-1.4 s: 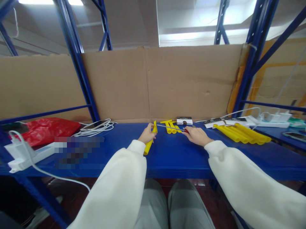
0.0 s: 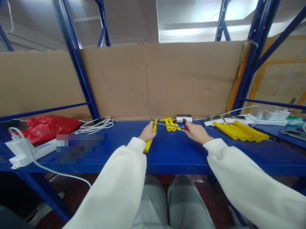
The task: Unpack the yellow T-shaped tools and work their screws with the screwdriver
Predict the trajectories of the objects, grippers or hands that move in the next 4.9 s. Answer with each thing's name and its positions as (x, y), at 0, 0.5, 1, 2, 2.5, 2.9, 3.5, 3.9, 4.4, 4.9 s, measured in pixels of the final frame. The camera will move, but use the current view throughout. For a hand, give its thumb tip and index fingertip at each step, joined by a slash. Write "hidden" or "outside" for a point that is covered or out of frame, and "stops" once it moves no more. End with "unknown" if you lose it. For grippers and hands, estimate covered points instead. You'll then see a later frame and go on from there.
right hand: (183, 129)/(185, 124) (183, 130)/(185, 127) (182, 130)/(185, 132) (183, 132)/(186, 130) (185, 131)/(186, 131) (185, 131)/(186, 131) (187, 131)/(186, 129) (187, 131)/(186, 128) (187, 132)/(187, 130) (187, 131)/(188, 131)

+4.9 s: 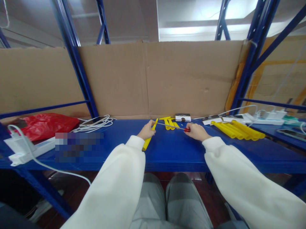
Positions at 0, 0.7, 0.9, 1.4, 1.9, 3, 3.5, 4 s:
yellow T-shaped tool: (151, 135) (150, 135) (151, 135) (152, 135) (152, 134) (152, 134) (152, 134) (163, 127)
left hand: (154, 132)/(157, 125) (154, 131)/(156, 125) (155, 131)/(157, 124) (156, 131)/(159, 123) (157, 131)/(159, 122) (156, 130)/(158, 120) (156, 129)/(156, 118) (171, 121)/(170, 116)
right hand: (186, 130)/(186, 130) (187, 132)/(187, 131) (183, 135)/(182, 134) (164, 129)/(162, 127) (160, 122)/(160, 124) (181, 122)/(181, 124) (189, 126)/(189, 126) (175, 116)/(176, 121)

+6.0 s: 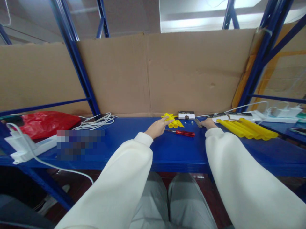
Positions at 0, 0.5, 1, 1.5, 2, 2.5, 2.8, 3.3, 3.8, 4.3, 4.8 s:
yellow T-shaped tool: (166, 120) (167, 121) (168, 121) (161, 122) (162, 124) (162, 124) (162, 124) (163, 122) (164, 120) (169, 114) (164, 117)
small yellow clamp plate: hidden hidden (176, 120) (183, 115) (182, 123) stops
left hand: (163, 126)/(173, 121) (164, 127)/(173, 122) (165, 127)/(175, 121) (158, 126)/(165, 120) (160, 127)/(166, 121) (160, 126)/(166, 121) (160, 126)/(166, 121) (160, 127)/(164, 116) (161, 126)/(163, 115) (165, 124)/(166, 115) (167, 120)/(165, 117)
right hand: (195, 122)/(200, 120) (185, 117)/(185, 118) (178, 121)/(168, 116) (182, 117)/(182, 116) (179, 121)/(180, 120) (178, 124)/(179, 123) (179, 124)/(178, 123) (177, 122)/(178, 123) (165, 119)/(166, 119) (180, 106)/(179, 106) (189, 111)/(189, 112)

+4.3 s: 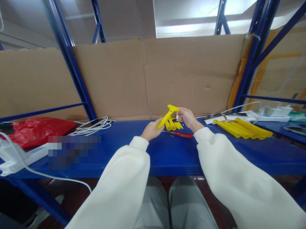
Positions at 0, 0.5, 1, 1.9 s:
yellow T-shaped tool: (167, 116) (162, 119) stops
right hand: (177, 108)/(177, 109) (187, 113)/(187, 113) (188, 117)/(189, 118) (188, 120)/(188, 121)

